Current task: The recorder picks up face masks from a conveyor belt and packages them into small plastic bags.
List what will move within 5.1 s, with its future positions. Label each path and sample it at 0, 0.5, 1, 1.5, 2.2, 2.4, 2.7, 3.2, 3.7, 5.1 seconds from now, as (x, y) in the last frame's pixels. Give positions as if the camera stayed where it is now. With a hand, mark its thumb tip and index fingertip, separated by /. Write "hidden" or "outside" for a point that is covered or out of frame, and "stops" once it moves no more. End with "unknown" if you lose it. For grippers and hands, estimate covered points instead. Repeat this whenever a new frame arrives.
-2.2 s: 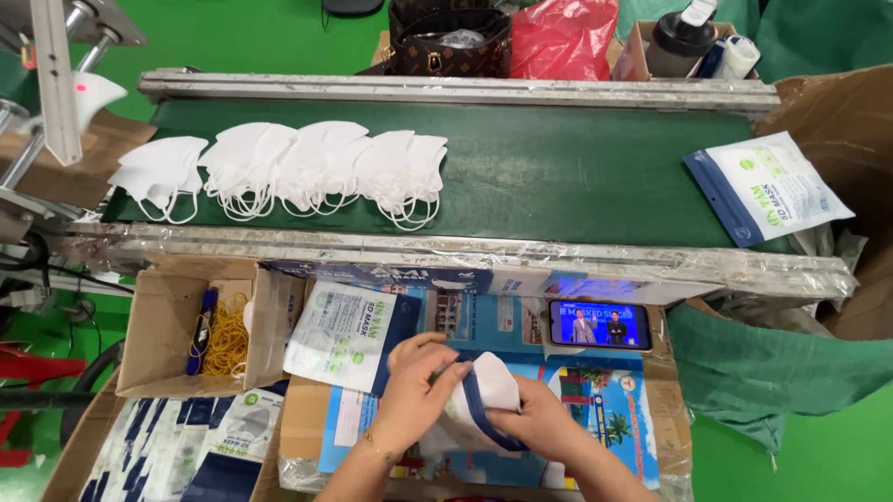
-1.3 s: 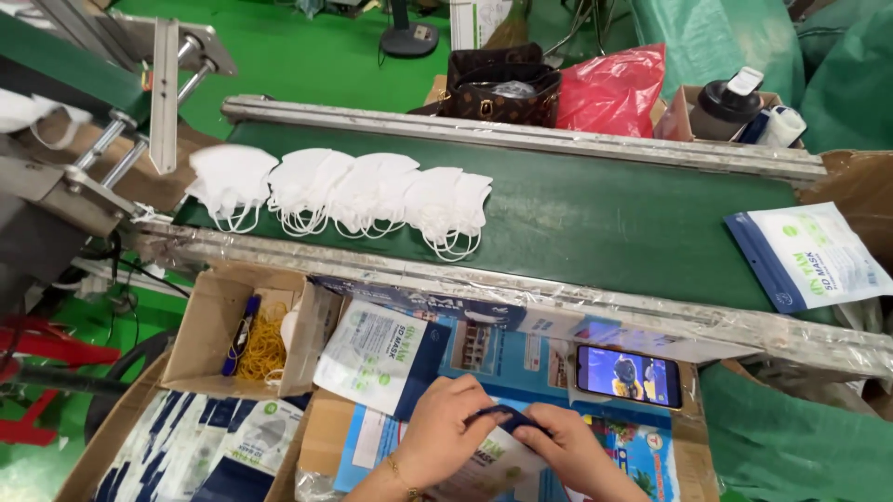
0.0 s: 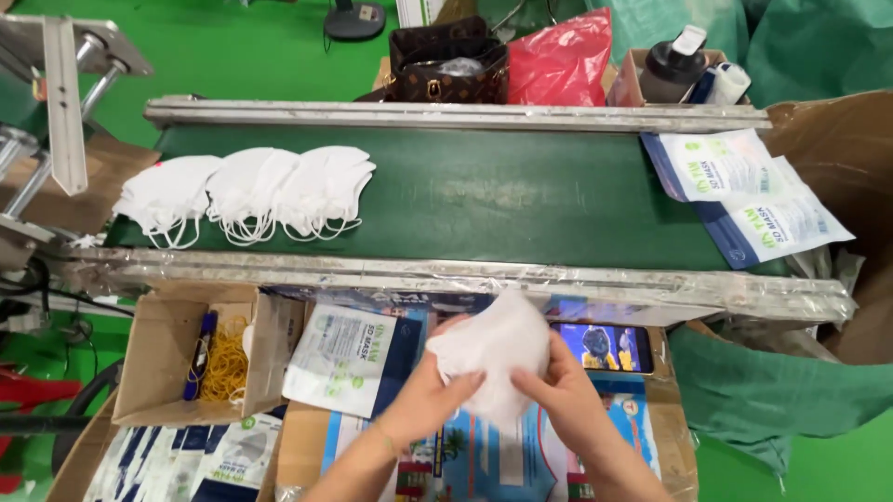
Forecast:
stack of white masks: (494, 354) (493, 405) (654, 467) (482, 437) (479, 398) (474, 391) hidden hidden hidden hidden
stack of white masks: (324, 188) (324, 188) (324, 188) (324, 188) (324, 188) (324, 188) (324, 188) (324, 188) (386, 189) (492, 415)
white and navy mask bag: (352, 361) (352, 361) (346, 355) (348, 366) (432, 427) (439, 448) (454, 431) (472, 469) (634, 237) (686, 193)
left hand: (473, 380)/(459, 328) (483, 427)/(493, 357) (398, 373)/(394, 348) (388, 361)/(377, 370) (449, 385)/(436, 348) (434, 379)/(432, 381) (444, 384)/(437, 391) (471, 439)/(462, 429) (434, 235)/(404, 185) (477, 417)/(482, 359)
right hand: (524, 383)/(530, 316) (478, 436)/(480, 380) (540, 427)/(527, 407) (497, 446)/(485, 423) (478, 429)/(470, 413) (487, 418)/(473, 406) (479, 435)/(470, 416) (484, 433)/(478, 424) (591, 359)/(565, 342) (482, 438)/(498, 372)

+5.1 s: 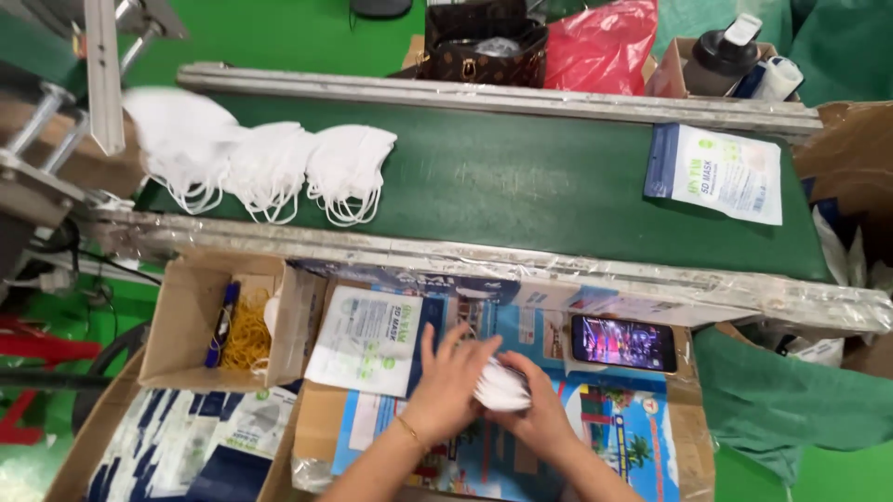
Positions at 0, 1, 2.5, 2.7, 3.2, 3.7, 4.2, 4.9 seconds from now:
stack of white masks: (349, 165) (349, 165) (349, 165) (349, 165) (395, 151) (512, 271) (479, 406) (501, 363)
white and navy mask bag: (374, 342) (368, 329) (477, 424) (484, 435) (697, 234) (750, 199) stops
left hand: (484, 389)/(494, 333) (413, 327)/(402, 331) (480, 396)/(481, 385) (483, 407)/(476, 399) (465, 226)/(446, 173) (464, 293)/(475, 272) (461, 392)/(475, 371) (479, 376)/(482, 337)
right hand: (486, 409)/(508, 347) (527, 403)/(507, 379) (501, 409)/(490, 362) (499, 400)/(491, 395) (606, 339)/(588, 319) (576, 340)/(572, 302) (483, 428)/(503, 350) (478, 394)/(506, 332)

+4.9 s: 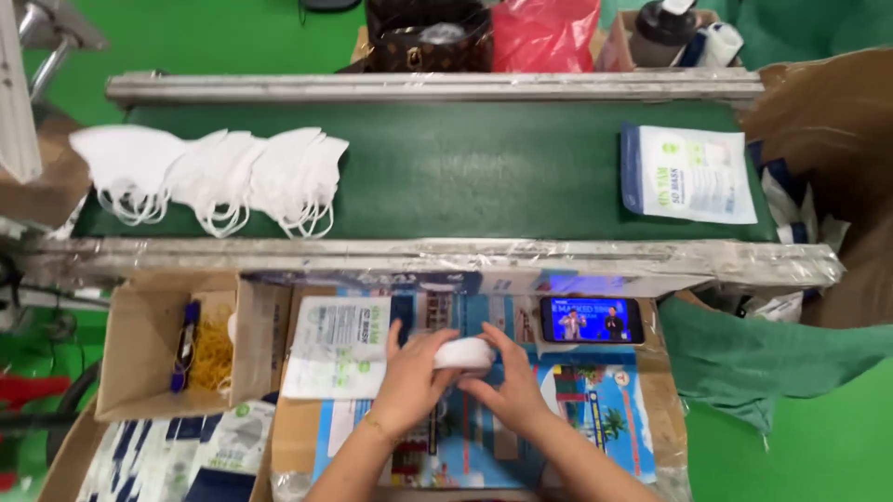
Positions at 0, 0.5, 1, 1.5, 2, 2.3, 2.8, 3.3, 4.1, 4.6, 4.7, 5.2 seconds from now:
stack of white masks: (463, 354) (477, 382) (502, 356) (426, 383) (461, 360) (457, 363) hidden hidden hidden hidden hidden hidden
stack of white masks: (299, 174) (299, 174) (299, 174) (299, 174) (299, 174) (299, 174) (299, 174) (299, 174) (457, 314) (475, 366) stops
white and navy mask bag: (346, 347) (346, 347) (354, 337) (366, 351) (392, 369) (427, 424) (441, 417) (464, 380) (761, 151) hidden hidden hidden
left hand: (460, 370)/(460, 332) (447, 394)/(467, 354) (410, 347)/(400, 327) (415, 366)/(403, 364) (437, 375)/(438, 374) (420, 355)/(421, 356) (443, 377)/(440, 370) (431, 354)/(429, 335) (436, 312)/(444, 288) (467, 400)/(462, 325) (464, 380)/(462, 328) (447, 377)/(468, 335)
right hand: (463, 388)/(484, 324) (479, 396)/(467, 373) (515, 384)/(500, 358) (440, 386)/(441, 362) (461, 399)/(452, 381) (465, 404)/(458, 388) (479, 398)/(475, 373) (516, 369)/(512, 363) (529, 325)/(532, 280) (477, 388)/(492, 332) (473, 392)/(481, 337) (487, 379)/(475, 356)

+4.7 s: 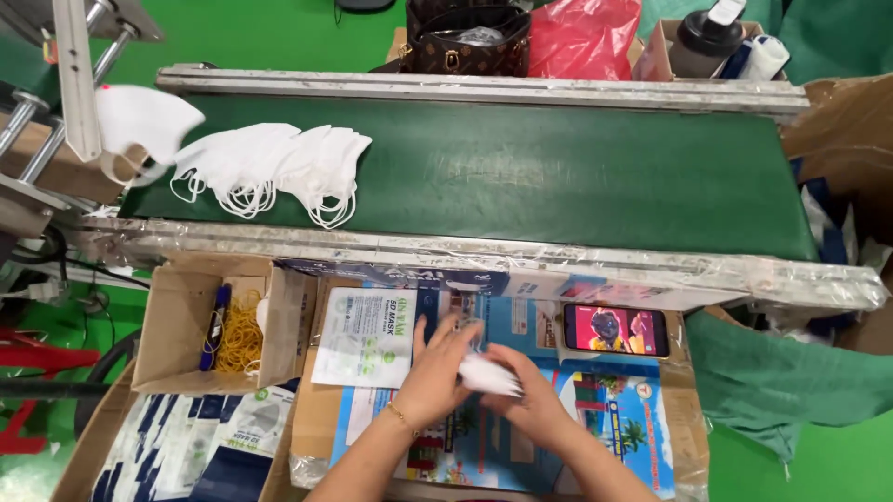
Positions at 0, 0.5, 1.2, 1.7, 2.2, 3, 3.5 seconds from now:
stack of white masks: (488, 375) (494, 374) (497, 373) (516, 353) (476, 369) (468, 389) (475, 377)
white and navy mask bag: (374, 337) (374, 337) (367, 343) (358, 341) (411, 340) (409, 346) (399, 382)
left hand: (475, 384)/(478, 332) (459, 380)/(484, 339) (426, 342)/(414, 331) (413, 338)/(409, 338) (449, 369)/(446, 357) (464, 385)/(459, 374) (453, 368)/(448, 370)
right hand: (484, 397)/(496, 343) (499, 385)/(489, 361) (530, 393)/(502, 356) (528, 373)/(516, 349) (462, 360)/(456, 369) (481, 392)/(489, 365) (472, 395)/(468, 373)

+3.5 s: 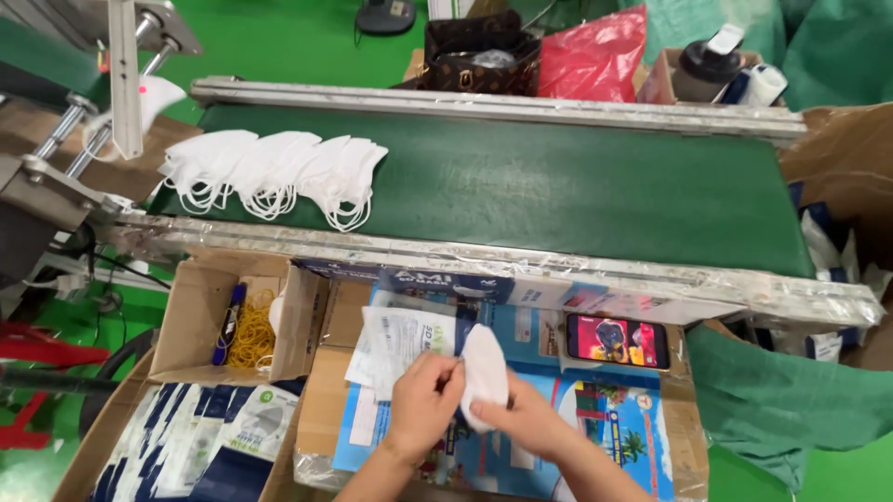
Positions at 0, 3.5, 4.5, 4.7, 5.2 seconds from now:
stack of white masks: (342, 173) (342, 173) (413, 172) (457, 231) (475, 400)

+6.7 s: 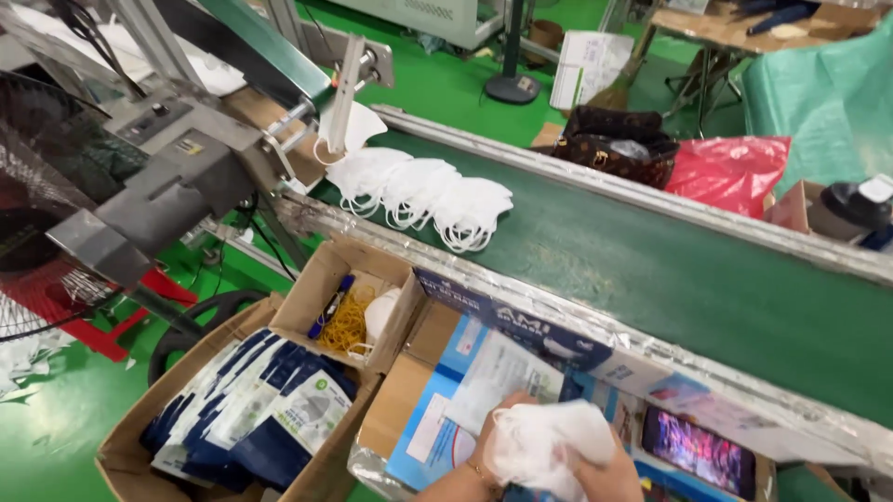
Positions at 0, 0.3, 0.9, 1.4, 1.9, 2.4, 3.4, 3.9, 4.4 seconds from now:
stack of white masks: (550, 443) (575, 439) hidden hidden hidden hidden hidden hidden hidden
stack of white masks: (470, 208) (470, 208) (470, 208) (470, 208) (536, 219) (623, 431) outside (602, 474) outside
white and navy mask bag: (508, 386) (515, 393) (539, 455) (549, 488) (859, 341) outside hidden hidden hidden
white and navy mask bag: hidden hidden (516, 388) (516, 388) (516, 388) (516, 388) (500, 397) (496, 398) (500, 391)
left hand: (533, 421)/(525, 416) (545, 429)/(536, 427) (546, 429)/(541, 425) (554, 454)/(547, 450) (551, 265)/(535, 208) (586, 429)/(602, 404) (544, 433)/(546, 410) (543, 423)/(540, 413) (540, 411)/(539, 407)
right hand: (568, 466)/(582, 436) (570, 435)/(584, 432) (547, 500)/(544, 493) (555, 469)/(555, 466) (684, 454)/(664, 436) (651, 473)/(658, 425) outside outside/(603, 478) outside

